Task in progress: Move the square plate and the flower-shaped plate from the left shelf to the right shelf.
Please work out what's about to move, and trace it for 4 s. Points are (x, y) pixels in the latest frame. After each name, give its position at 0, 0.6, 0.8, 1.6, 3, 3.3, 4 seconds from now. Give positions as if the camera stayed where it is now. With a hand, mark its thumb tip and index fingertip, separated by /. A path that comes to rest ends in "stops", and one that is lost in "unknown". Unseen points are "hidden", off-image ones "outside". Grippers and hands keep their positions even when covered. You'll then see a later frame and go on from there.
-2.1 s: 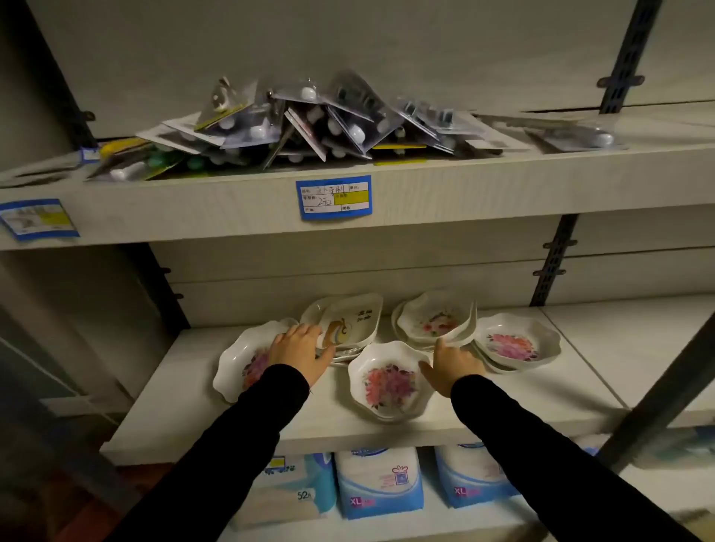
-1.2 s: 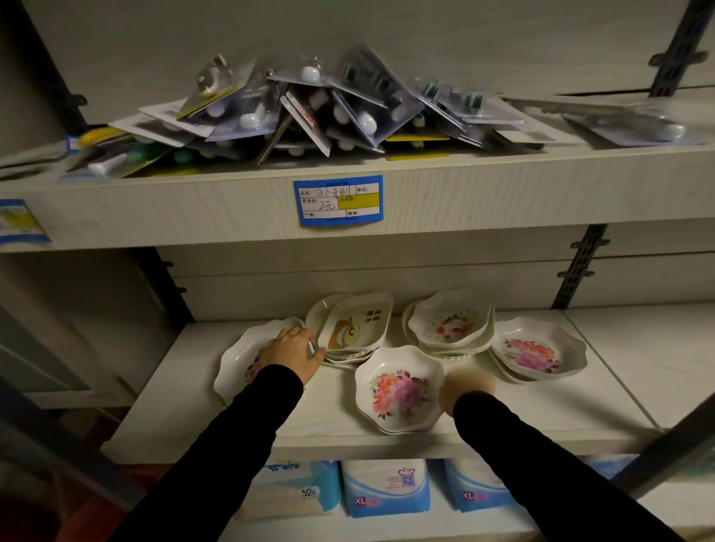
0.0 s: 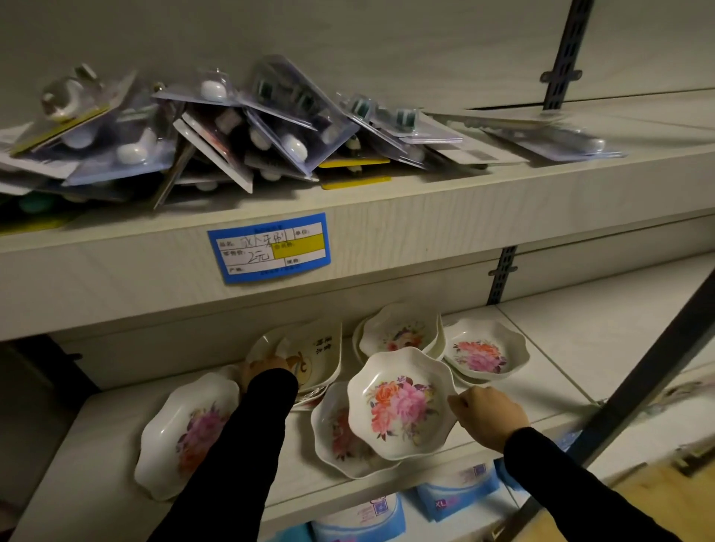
square plate with orange cartoon: (311, 353) (316, 349) (327, 361) (545, 422) outside outside (683, 317)
flower-shaped plate with pink peonies: (401, 402) (419, 397) (444, 402) outside outside outside (643, 302)
left hand: (289, 367)/(275, 367) (289, 350)/(284, 359) (296, 364)/(291, 366) (494, 424)/(499, 442) outside outside (672, 330)/(693, 338)
right hand: (452, 390)/(462, 420) (472, 394)/(480, 428) (498, 403)/(504, 437) outside outside outside (704, 300)/(700, 310)

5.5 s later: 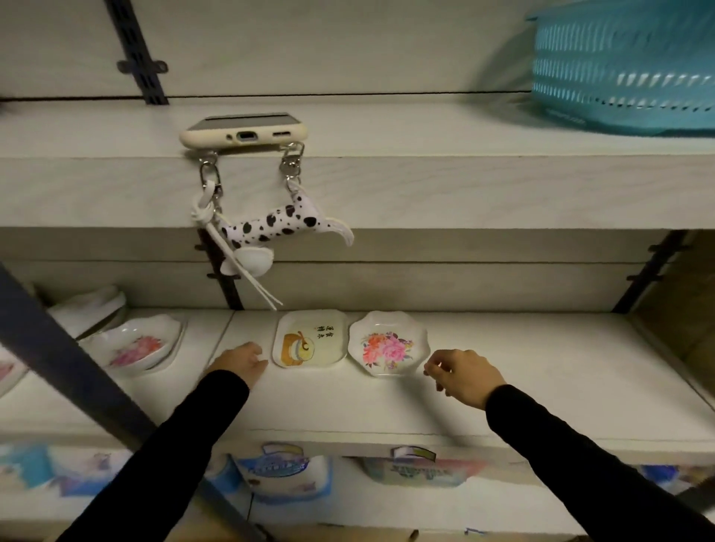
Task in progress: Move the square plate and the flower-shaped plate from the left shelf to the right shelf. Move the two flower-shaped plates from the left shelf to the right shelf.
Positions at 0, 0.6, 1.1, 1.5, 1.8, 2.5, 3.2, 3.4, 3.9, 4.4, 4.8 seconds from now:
flower-shaped plate with pink peonies: (134, 344) (134, 344) (134, 344) (134, 344) (134, 344) (113, 348) (100, 340) (71, 341) (22, 348) outside outside
flower-shaped plate with multicolored bouquet: (67, 315) (67, 315) (67, 315) (67, 315) (67, 315) (67, 315) (66, 316) (75, 316) (70, 314) (37, 323) outside
left hand: (264, 356)/(259, 352) (142, 481)/(143, 476) outside outside outside outside outside/(13, 334) (28, 327)/(12, 343) (31, 328)/(5, 334) outside outside
right hand: (426, 363)/(425, 375) (291, 429)/(288, 434) (86, 500)/(96, 482) outside (14, 401)/(40, 377) (118, 337)/(155, 349) (135, 361)/(152, 362) (121, 361)/(129, 361) (93, 373)/(118, 373) (37, 416)/(42, 420) outside/(22, 482)

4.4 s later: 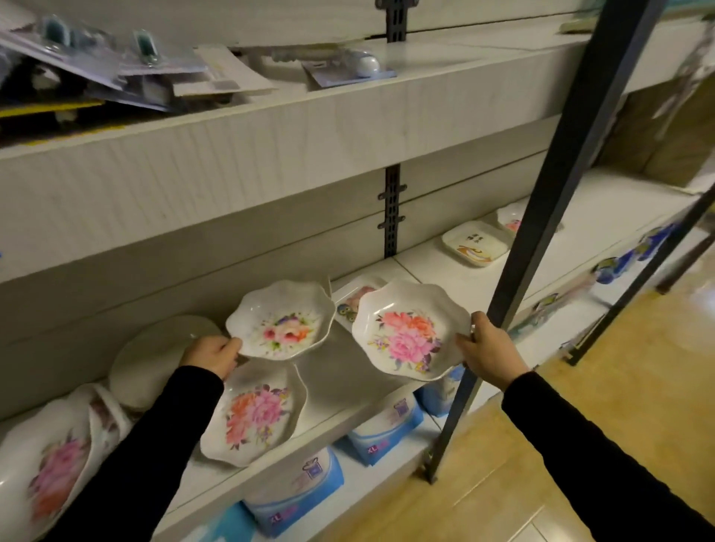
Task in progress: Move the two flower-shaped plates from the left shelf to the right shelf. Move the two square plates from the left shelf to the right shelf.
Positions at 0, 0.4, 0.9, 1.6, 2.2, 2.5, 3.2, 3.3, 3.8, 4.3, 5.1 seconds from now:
flower-shaped plate with pink peonies: (410, 331) (496, 371) outside outside outside outside (668, 154) (671, 151) outside outside hidden
flower-shaped plate with multicolored bouquet: (280, 321) (331, 347) (485, 375) (594, 310) (565, 243) (558, 219) (549, 217) (546, 217) (534, 213) (524, 220) (523, 218)
left hand: (236, 341)/(235, 362) (272, 369)/(276, 390) (441, 393)/(448, 421) (565, 316)/(588, 333) (547, 251)/(571, 258) (551, 233)/(574, 240) (542, 233)/(571, 239) (540, 233)/(568, 238) (525, 222)/(548, 223) (519, 218)/(523, 227) (560, 238)/(560, 247)
right hand: (456, 332)/(465, 331) (525, 361)/(525, 352) (712, 365)/(708, 357) outside (652, 206)/(652, 211) (607, 191)/(608, 193) (558, 214)/(554, 219) (557, 215)/(553, 214) (584, 208)/(574, 206) (607, 202)/(595, 205) (575, 223)/(567, 231)

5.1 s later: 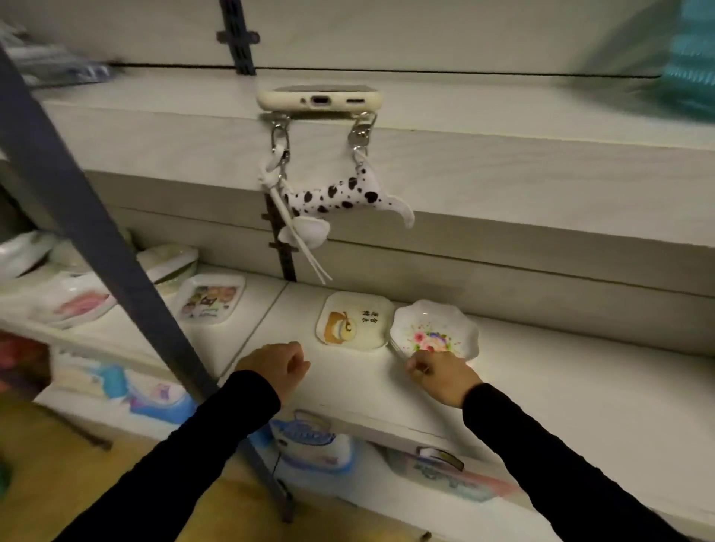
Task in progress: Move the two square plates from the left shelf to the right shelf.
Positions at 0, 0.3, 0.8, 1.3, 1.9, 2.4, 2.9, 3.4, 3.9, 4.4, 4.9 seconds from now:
square plate with owls: (208, 298) (208, 298) (208, 298) (208, 298) (208, 298) (205, 302) (174, 305) (151, 305) (103, 331) (70, 404) outside
square plate with green leaf: (170, 264) (170, 264) (170, 264) (170, 264) (170, 264) (170, 264) (165, 271) (161, 266) (117, 280) (82, 325) (90, 422)
left hand: (311, 352)/(299, 360) (219, 387)/(211, 392) (4, 422)/outside outside (81, 276)/(74, 283) (104, 266)/(83, 262) (141, 266)/(148, 256) (133, 254)/(150, 247) (93, 263)/(105, 264) (61, 300)/(73, 301) (63, 385)/(77, 385)
right hand: (409, 366)/(409, 372) (325, 375)/(331, 381) (128, 415)/(140, 417) (107, 342)/(123, 341) (187, 298)/(209, 294) (216, 306)/(235, 307) (195, 308)/(202, 315) (167, 313)/(186, 319) (119, 353)/(133, 359) (93, 435)/(111, 441) outside

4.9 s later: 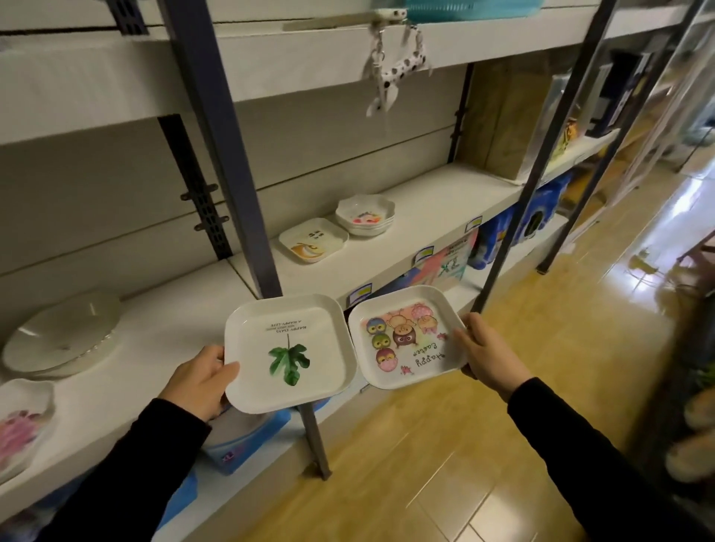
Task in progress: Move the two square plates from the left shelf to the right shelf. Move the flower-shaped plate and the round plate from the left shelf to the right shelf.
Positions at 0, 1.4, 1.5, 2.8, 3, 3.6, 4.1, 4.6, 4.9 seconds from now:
square plate with owls: (408, 336) (353, 207) (343, 210) (354, 205) (354, 205) hidden hidden hidden hidden
square plate with green leaf: (289, 352) (312, 230) (307, 228) (307, 239) (306, 240) (312, 236) stops
left hand: (233, 361)/(237, 360) (290, 243)/(298, 241) (287, 242)/(295, 240) (288, 237)/(284, 245) (288, 239)/(287, 251) (320, 233)/(306, 243) (293, 292)/(298, 301) (131, 467)/(117, 488) (24, 507)/(11, 524)
right hand: (452, 321)/(447, 328) (366, 206)/(368, 209) (355, 208)/(356, 211) (377, 207)/(366, 212) (383, 208)/(376, 210) (370, 212)/(366, 219) (331, 247)/(320, 251) (257, 339)/(248, 340) (189, 371)/(186, 369)

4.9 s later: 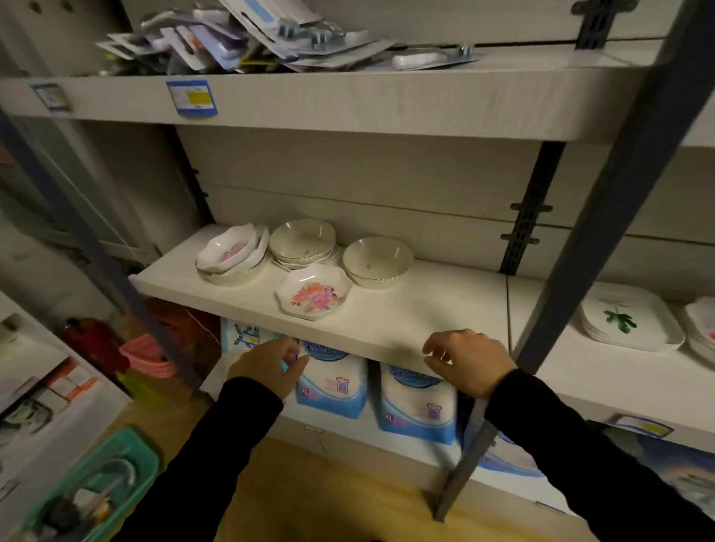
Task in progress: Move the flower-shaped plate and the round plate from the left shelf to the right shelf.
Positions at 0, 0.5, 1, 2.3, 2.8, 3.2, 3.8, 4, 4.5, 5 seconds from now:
flower-shaped plate with pink peonies: (313, 292) (313, 292) (319, 298) (401, 312) (404, 317) (427, 375) (628, 533) outside outside outside
round cream plate with gold rim: (378, 259) (378, 259) (378, 259) (375, 258) (365, 250) (380, 293) (456, 380) (504, 415) (625, 406) (654, 366)
left hand: (306, 347)/(298, 348) (270, 276)/(266, 280) (274, 266)/(267, 268) (346, 249)/(341, 259) (328, 231)/(325, 241) (337, 266)/(333, 275) (401, 350)/(391, 365) (442, 385)/(436, 403) (561, 383)/(566, 404) (602, 351)/(616, 372)
right hand: (422, 350)/(420, 345) (358, 284)/(365, 292) (340, 300)/(348, 309) (431, 324)/(419, 342) (429, 336)/(417, 358) (455, 417)/(436, 442) outside outside outside outside

